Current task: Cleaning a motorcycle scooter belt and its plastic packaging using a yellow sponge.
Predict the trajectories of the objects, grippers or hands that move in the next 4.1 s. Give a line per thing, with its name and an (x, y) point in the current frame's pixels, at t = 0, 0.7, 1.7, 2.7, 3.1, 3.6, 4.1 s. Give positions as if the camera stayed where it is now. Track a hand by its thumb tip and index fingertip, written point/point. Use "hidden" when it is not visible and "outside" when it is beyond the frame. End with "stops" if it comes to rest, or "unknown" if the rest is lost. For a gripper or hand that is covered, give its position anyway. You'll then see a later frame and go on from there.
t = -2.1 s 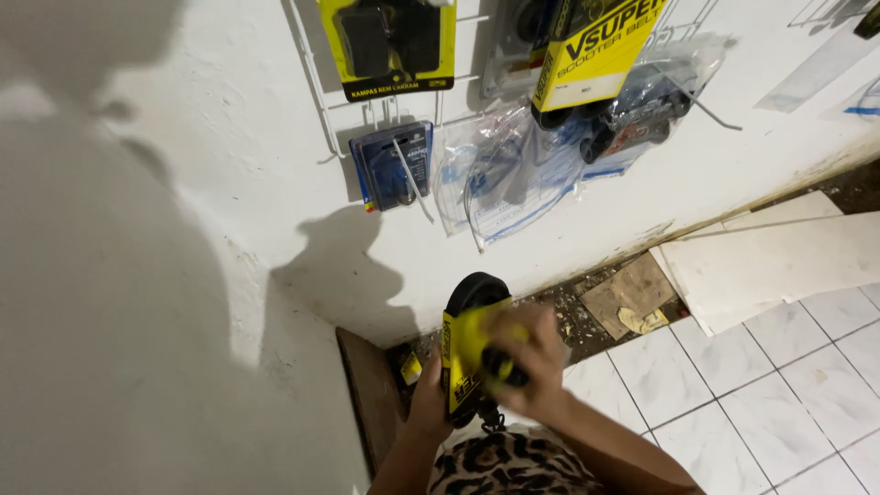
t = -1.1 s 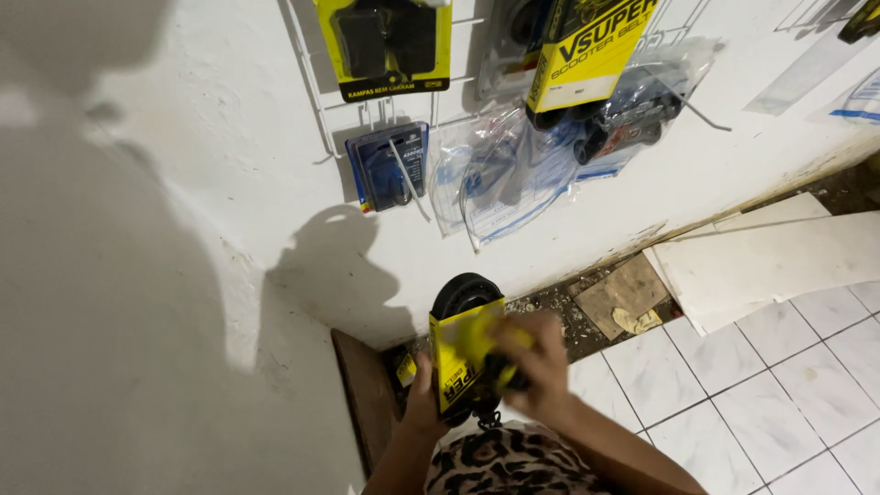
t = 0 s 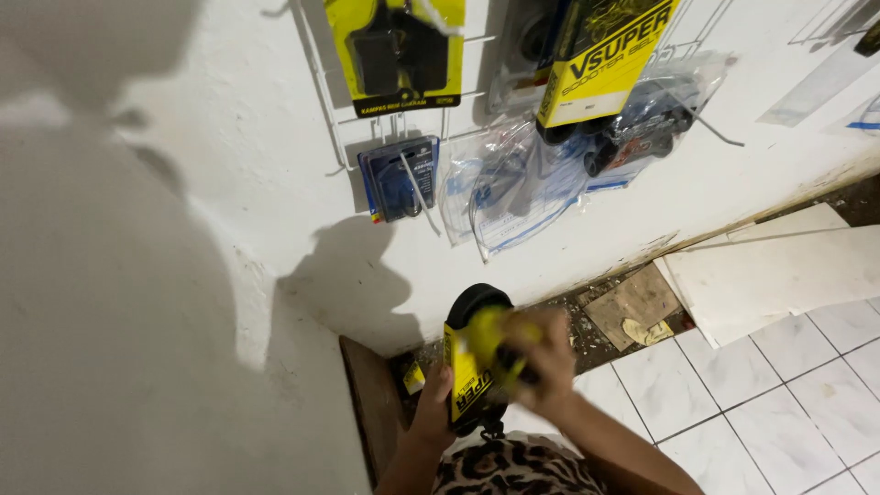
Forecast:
yellow sponge with black grip: (498, 345) (500, 336) (508, 328) (526, 340) (525, 335) (507, 357) (537, 316)
left hand: (447, 372)/(465, 361) (456, 377)/(471, 370) (461, 379)/(472, 364) (462, 388)/(474, 360) (460, 386)/(472, 360) (461, 389)/(471, 363) (459, 382)/(475, 356)
right hand: (476, 361)/(490, 348) (484, 351)/(491, 321) (487, 342)/(502, 311) (490, 363)/(520, 331) (506, 351)/(520, 317) (485, 361)/(509, 334) (524, 328)/(540, 289)

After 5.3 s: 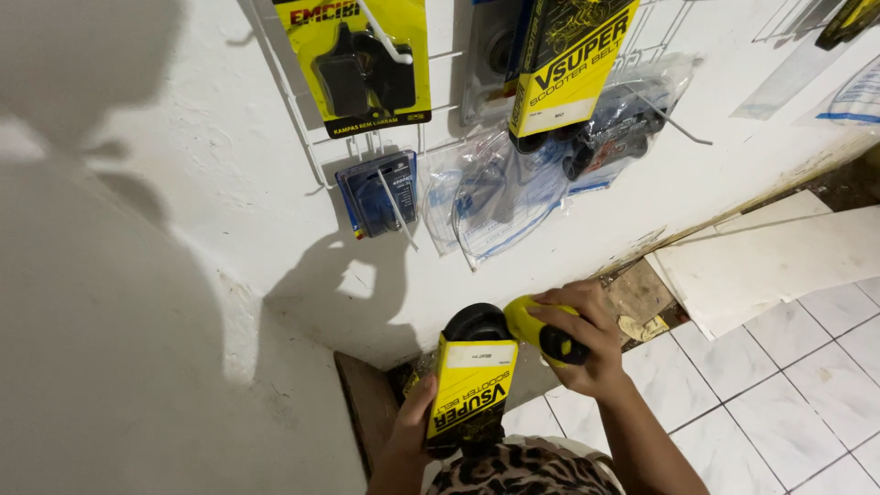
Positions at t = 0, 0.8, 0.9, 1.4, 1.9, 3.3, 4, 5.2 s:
scooter belt in yellow and black packaging: (472, 385) (488, 409) (493, 414) (492, 412) (478, 394) (504, 425) (491, 414) (469, 393)
yellow sponge with black grip: (543, 330) (529, 338) (508, 348) (519, 342) (542, 322) (546, 338) (551, 334) (547, 350)
left hand: (432, 380)/(462, 380) (458, 393)/(481, 397) (466, 392)/(491, 390) (462, 387)/(485, 396) (437, 379)/(469, 382) (465, 402)/(486, 412) (446, 397)/(465, 404) (420, 383)/(445, 372)
right hand: (534, 341)/(532, 310) (535, 368)/(510, 338) (519, 375)/(492, 345) (544, 365)/(505, 340) (537, 342)/(525, 314) (549, 356)/(525, 329) (569, 355)/(537, 319) (544, 371)/(535, 335)

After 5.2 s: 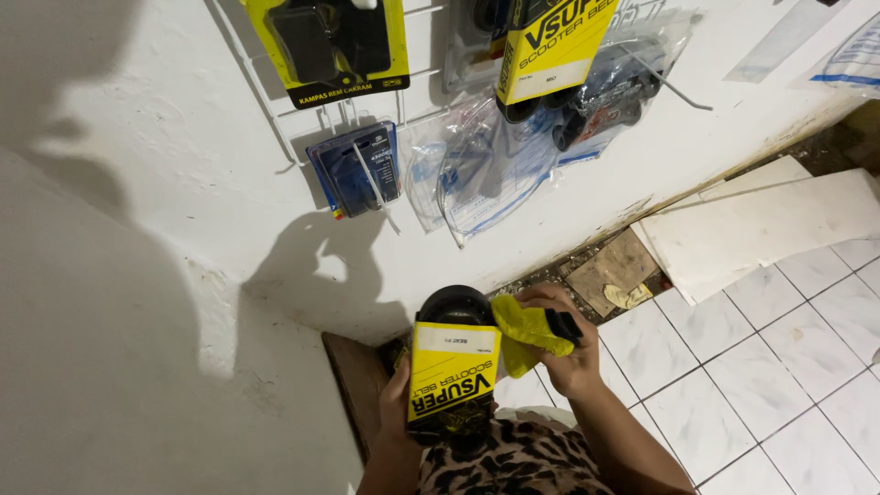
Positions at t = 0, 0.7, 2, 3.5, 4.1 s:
scooter belt in yellow and black packaging: (454, 371) (477, 392) (448, 362) (453, 358) (446, 361)
yellow sponge with black grip: (532, 329) (533, 306) (520, 325) (502, 343) (491, 339)
left hand: (404, 362)/(429, 350) (431, 375)/(453, 375) (405, 354)/(428, 340) (408, 357)/(439, 347) (402, 359)/(425, 348)
right hand: (529, 349)/(520, 313) (537, 327)/(510, 294) (521, 338)/(510, 305) (473, 369)/(480, 337) (462, 350)/(476, 326)

